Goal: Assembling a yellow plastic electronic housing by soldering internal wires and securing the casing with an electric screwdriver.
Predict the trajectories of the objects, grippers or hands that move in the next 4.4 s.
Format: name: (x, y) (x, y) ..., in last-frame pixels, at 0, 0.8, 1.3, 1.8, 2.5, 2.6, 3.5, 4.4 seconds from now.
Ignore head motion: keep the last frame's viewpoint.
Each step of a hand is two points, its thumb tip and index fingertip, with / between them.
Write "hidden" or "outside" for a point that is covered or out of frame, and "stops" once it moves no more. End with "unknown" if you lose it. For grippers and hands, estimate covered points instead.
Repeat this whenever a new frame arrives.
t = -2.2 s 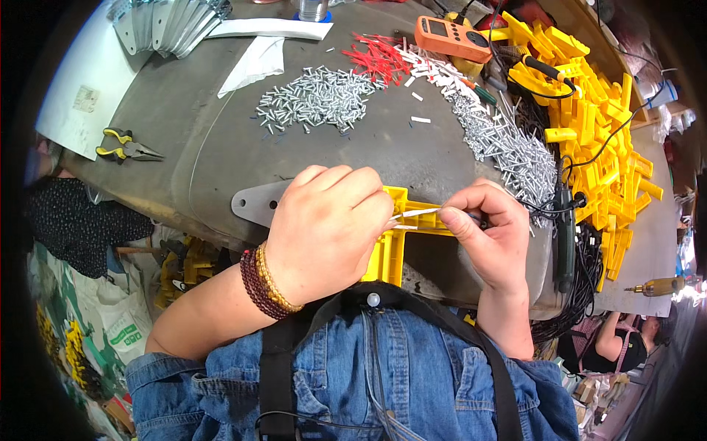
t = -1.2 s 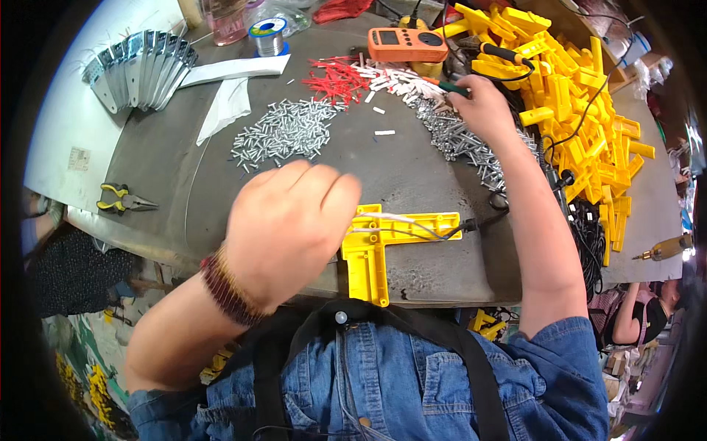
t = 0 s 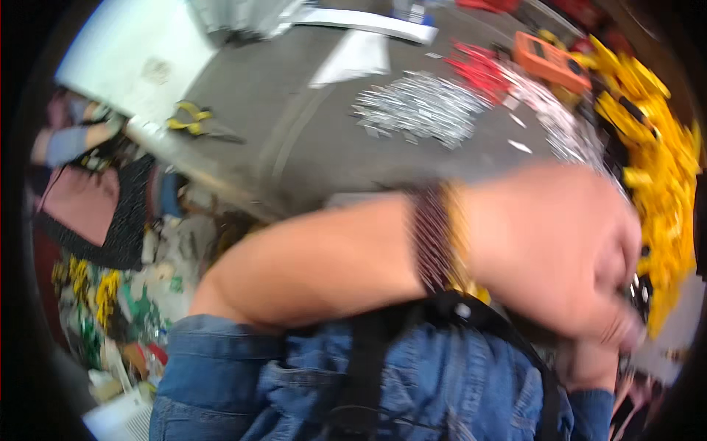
yellow housing base with metal heating plate: (475, 291) (482, 273) (497, 245) (480, 236) (475, 233) (474, 234) (475, 236) (442, 224)
yellow T-shaped housing cover: hidden hidden hidden hidden (590, 285) (557, 294) (610, 293) (475, 241)
black power cord: hidden hidden (563, 260) (600, 277) stops
left hand: (615, 320)/(606, 279) (489, 294)/(492, 287) (477, 286)/(488, 276) (458, 234)/(481, 211) (463, 241)/(471, 225) (463, 239)/(470, 223) (462, 238)/(472, 225) (471, 239)/(476, 196)
right hand: (598, 230)/(539, 263) (556, 280)/(565, 274) (554, 259)/(558, 249) (622, 194)/(622, 182) (572, 376)/(589, 336) (531, 372)/(547, 354) (570, 265)/(585, 239) (501, 201)/(509, 215)

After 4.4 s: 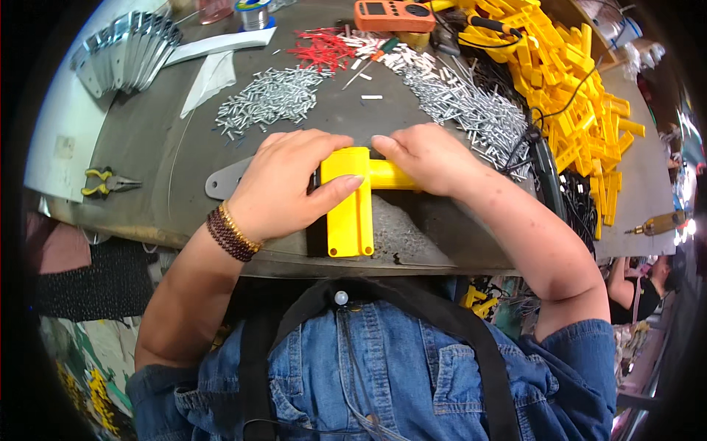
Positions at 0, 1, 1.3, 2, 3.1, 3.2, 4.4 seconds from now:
yellow housing base with metal heating plate: (318, 182) (308, 170) (308, 164) (333, 170) (310, 164) (310, 165) (282, 172)
yellow T-shaped housing cover: (359, 187) (392, 179) (391, 174) (379, 172) (380, 206) (381, 206) (357, 202)
silver screw: hidden (474, 108) (485, 105) (383, 222) hidden hidden hidden
left hand: (350, 185)/(344, 146) (408, 192)/(417, 153) (414, 179)/(405, 152) (404, 123)/(404, 119) (422, 147)/(416, 146) (421, 149)/(416, 148) (364, 134)/(368, 108)
right hand: (375, 143)/(395, 157) (472, 122)/(477, 111) (480, 111)/(489, 112) (395, 234)/(399, 223) (327, 111)/(319, 99) (328, 110)/(321, 100) (383, 233)/(378, 218)

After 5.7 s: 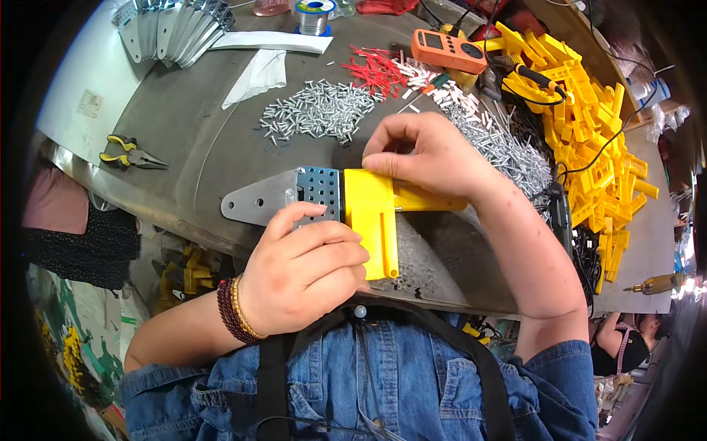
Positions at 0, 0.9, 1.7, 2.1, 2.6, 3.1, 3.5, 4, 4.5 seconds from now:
yellow housing base with metal heating plate: (337, 198) (337, 201) (357, 210) (355, 205) (316, 193) stops
yellow T-shaped housing cover: (378, 207) (378, 209) (365, 221) (359, 226) (374, 221) (378, 224) (375, 236) stops
dark green electric screwdriver: (561, 218) (561, 218) (561, 218) (561, 218) (591, 223) (600, 201) (578, 165) (575, 161) (575, 135)
left hand: (355, 289)/(355, 276) (309, 132)/(309, 123) (448, 187)/(435, 180) (433, 198)/(437, 183) (419, 221)/(436, 186) (433, 218)/(438, 183) (433, 221)/(432, 190) (430, 216)/(423, 195) (426, 219)/(430, 186)
right hand: (373, 165)/(373, 160) (377, 128)/(383, 126) (459, 216)/(460, 202) (454, 227)/(456, 205) (580, 236)/(598, 223) (586, 214)/(582, 157) (526, 188)/(521, 129) (560, 185)/(528, 124) (566, 153)/(525, 109)

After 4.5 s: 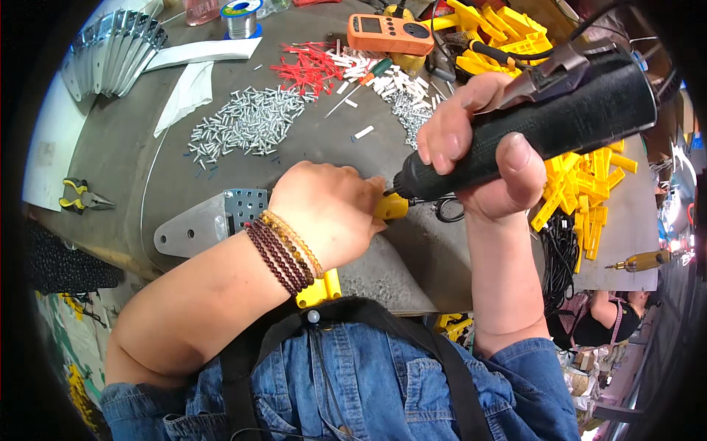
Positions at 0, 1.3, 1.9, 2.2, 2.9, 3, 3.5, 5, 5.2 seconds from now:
yellow housing base with metal heating plate: (260, 209) (292, 184) (302, 180) (307, 177) (327, 249) (323, 253) (326, 253) (308, 248) (312, 245)
yellow T-shaped housing cover: (326, 245) (359, 226) (366, 225) (372, 208) (364, 250) (361, 250) (362, 247) (351, 256) (354, 255)
dark green electric screwdriver: (530, 130) (485, 322) (535, 341) (403, 350) (496, 186) (471, 147) (420, 94) (483, 253) (483, 257)
left hand: (372, 225)/(374, 188) (389, 199)/(370, 186) (391, 196)/(375, 188) (387, 186)/(379, 187) (339, 234)/(331, 208) (339, 237)/(332, 208) (340, 237)/(335, 211) (304, 270)/(327, 213) (306, 270)/(331, 214)
right hand: (520, 151)/(464, 95) (451, 440)/(435, 313) outside/(468, 381) (438, 438)/(345, 323) (556, 334)/(460, 139) (569, 251)/(448, 109) (467, 205)/(396, 116) (543, 255)/(530, 230) (540, 267)/(527, 235)

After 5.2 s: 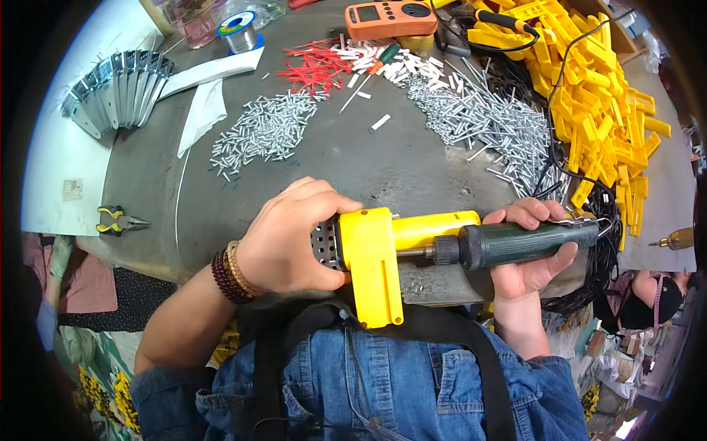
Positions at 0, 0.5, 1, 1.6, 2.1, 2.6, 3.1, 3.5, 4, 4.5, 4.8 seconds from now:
left hand: (335, 267)/(354, 210) (325, 192)/(331, 160) (397, 94)/(390, 92) (328, 189)/(323, 178) (326, 265)/(320, 260) (330, 266)/(321, 260) (333, 267)/(321, 259) (332, 266)/(327, 256) (331, 267)/(323, 258) stops
right hand: (577, 251)/(562, 215) (571, 261)/(560, 212) (567, 245)/(550, 199) (556, 248)/(544, 207) (568, 244)/(549, 202) (569, 240)/(551, 205) (566, 242)/(549, 202) (567, 242)/(549, 200) (567, 248)/(550, 203) (567, 245)/(549, 201) (567, 250)/(552, 206)

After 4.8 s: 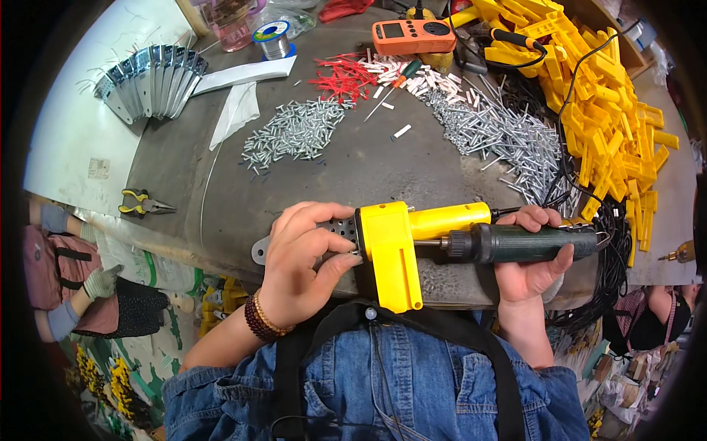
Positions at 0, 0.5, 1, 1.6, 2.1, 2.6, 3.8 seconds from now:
dark green electric screwdriver: (519, 243) (519, 242) (519, 243) (519, 245) (519, 245) (527, 254) (540, 215)
left hand: (349, 262)/(341, 250) (349, 260)/(343, 249) (349, 261)/(339, 248) (354, 268)/(345, 250) (358, 258)/(344, 254) (361, 262)/(346, 258) (361, 277)/(357, 214)
right hand: (574, 255)/(561, 212) (573, 251)/(559, 208) (575, 257)/(561, 224) (575, 260)/(562, 228) (577, 258)/(562, 222) (581, 285)/(576, 237) (585, 226)/(579, 185)

